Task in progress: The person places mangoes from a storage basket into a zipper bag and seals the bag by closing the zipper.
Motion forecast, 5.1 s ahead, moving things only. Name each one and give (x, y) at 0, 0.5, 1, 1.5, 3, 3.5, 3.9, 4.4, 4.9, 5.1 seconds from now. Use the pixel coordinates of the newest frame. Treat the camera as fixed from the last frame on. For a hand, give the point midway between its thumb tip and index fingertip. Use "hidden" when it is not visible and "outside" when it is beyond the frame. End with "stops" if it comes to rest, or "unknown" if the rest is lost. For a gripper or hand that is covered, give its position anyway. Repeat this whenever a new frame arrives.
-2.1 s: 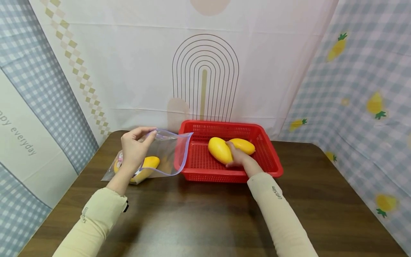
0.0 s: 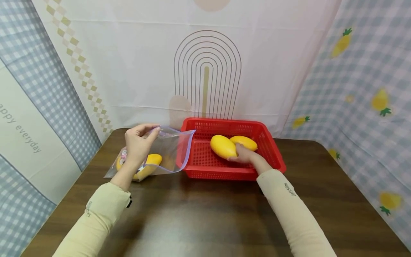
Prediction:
large yellow mango: (224, 147) (226, 146) (229, 144) (227, 144) (232, 134) (233, 131) (230, 129) (230, 128) (225, 129) (221, 131)
right hand: (231, 150) (233, 149) (236, 148) (235, 149) (241, 138) (243, 132) (241, 130) (243, 129) (241, 129) (237, 131)

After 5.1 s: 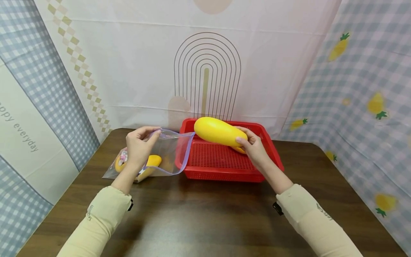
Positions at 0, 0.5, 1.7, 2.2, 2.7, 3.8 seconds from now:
large yellow mango: (220, 132) (215, 134) (197, 143) (187, 147) (180, 145) (161, 161)
right hand: (236, 132) (230, 133) (213, 141) (200, 144) (190, 146) (182, 172)

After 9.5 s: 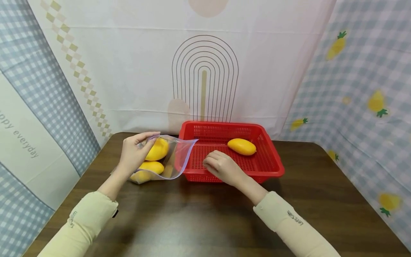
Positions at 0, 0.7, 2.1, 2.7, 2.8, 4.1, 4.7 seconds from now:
right hand: (205, 166) (223, 153) (242, 134) (241, 138) (240, 139) (244, 149) (239, 151)

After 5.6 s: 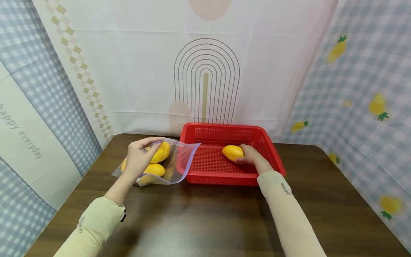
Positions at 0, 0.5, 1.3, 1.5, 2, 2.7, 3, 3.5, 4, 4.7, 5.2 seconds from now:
right hand: (237, 153) (237, 152) (238, 151) (237, 150) (241, 149) (243, 146) (244, 145) (244, 146) (243, 143) (243, 141) (240, 141)

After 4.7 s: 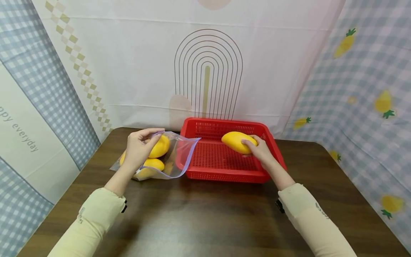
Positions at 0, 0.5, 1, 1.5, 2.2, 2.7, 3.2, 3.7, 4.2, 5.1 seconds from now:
small yellow mango: (240, 143) (236, 142) (232, 139) (225, 137) (207, 144) (198, 150) (189, 153) (184, 153) (181, 154) (161, 165)
right hand: (244, 137) (241, 138) (238, 134) (232, 133) (213, 139) (204, 147) (194, 148) (187, 148) (183, 150) (194, 143)

